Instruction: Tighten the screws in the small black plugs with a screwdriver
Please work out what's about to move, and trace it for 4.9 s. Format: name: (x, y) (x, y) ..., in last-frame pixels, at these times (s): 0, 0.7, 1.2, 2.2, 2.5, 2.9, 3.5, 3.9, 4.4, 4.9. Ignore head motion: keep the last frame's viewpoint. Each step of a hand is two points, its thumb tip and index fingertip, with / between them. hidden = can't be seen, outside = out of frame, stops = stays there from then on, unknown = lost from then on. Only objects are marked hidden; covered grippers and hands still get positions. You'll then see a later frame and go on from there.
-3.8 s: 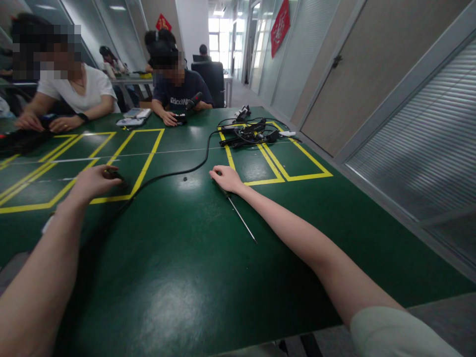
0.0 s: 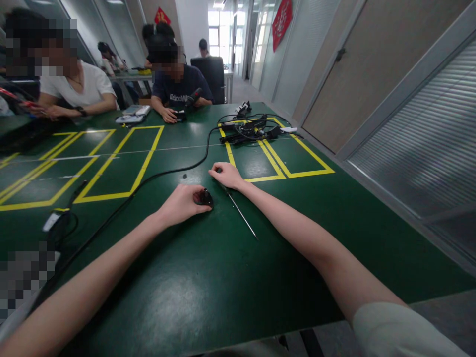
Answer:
screwdriver with dark green handle: (231, 197) (236, 191) (247, 149) (234, 155) (227, 157) (224, 157) (224, 158) (225, 158) (226, 158) (223, 154)
small black plug housing: (204, 197) (213, 200) (216, 204) stops
left hand: (211, 209)/(207, 204) (223, 213)/(221, 191) (223, 214)/(222, 204) (224, 213)/(222, 205) (225, 209)/(222, 205) (224, 212)/(223, 203) stops
right hand: (205, 174)/(210, 172) (208, 165)/(215, 165) (261, 88)/(248, 100) (225, 107)/(228, 115) (220, 109)/(210, 105) (219, 120)/(204, 92) (221, 121)/(204, 100) (218, 119)/(214, 106) (220, 109)/(212, 98) (224, 115)/(217, 85)

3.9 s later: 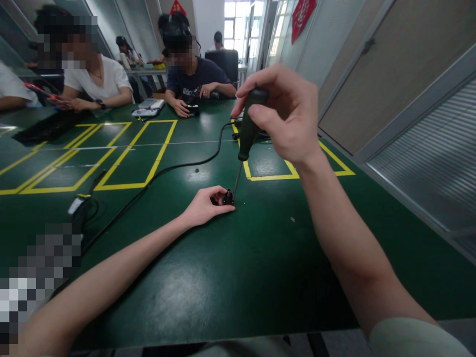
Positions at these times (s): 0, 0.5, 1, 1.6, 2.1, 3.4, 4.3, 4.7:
right hand: (242, 111)/(235, 98) (243, 101)/(234, 89) (246, 107)/(240, 76) (254, 97)/(243, 87) (249, 101)/(242, 84) (254, 107)/(248, 88) (250, 101)/(245, 90) (258, 98)/(252, 81)

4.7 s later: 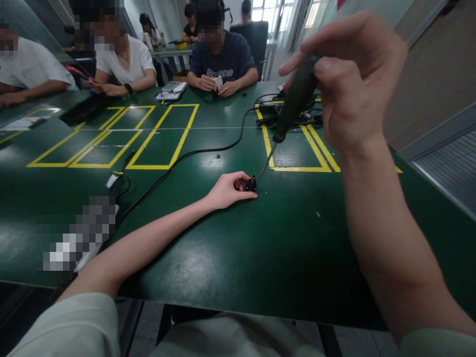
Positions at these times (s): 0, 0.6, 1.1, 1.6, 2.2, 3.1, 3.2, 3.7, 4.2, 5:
screwdriver with dark green handle: (281, 131) (280, 132) (281, 136) (279, 134) (277, 134) (278, 132) (278, 133) (278, 132) (306, 122) (287, 127)
right hand: (311, 67)/(306, 45) (316, 63)/(301, 52) (312, 73)/(304, 55) (307, 73)/(302, 54) (302, 74)/(300, 51) (299, 75)/(296, 52) (304, 72)/(297, 50) (295, 76)/(293, 57) (322, 51)/(313, 36) (318, 54)/(310, 32)

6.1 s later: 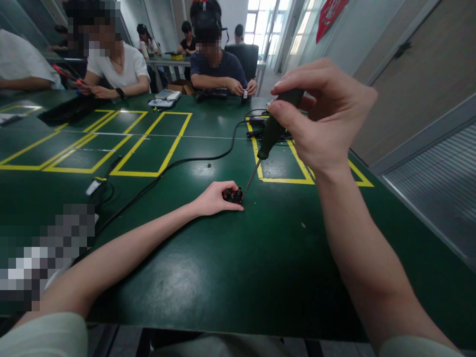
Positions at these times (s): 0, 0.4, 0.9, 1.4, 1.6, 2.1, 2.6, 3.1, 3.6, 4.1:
screwdriver with dark green handle: (265, 150) (270, 153) (266, 157) (264, 155) (263, 160) (265, 159) (265, 157) (262, 154) stops
right hand: (266, 108)/(274, 93) (263, 106)/(280, 98) (262, 109)/(264, 104) (260, 130)/(254, 85) (273, 139)/(259, 107) (276, 135)/(266, 120) (274, 128)/(259, 110) (266, 122)/(256, 95) (275, 111)/(264, 76) (271, 114)/(258, 85)

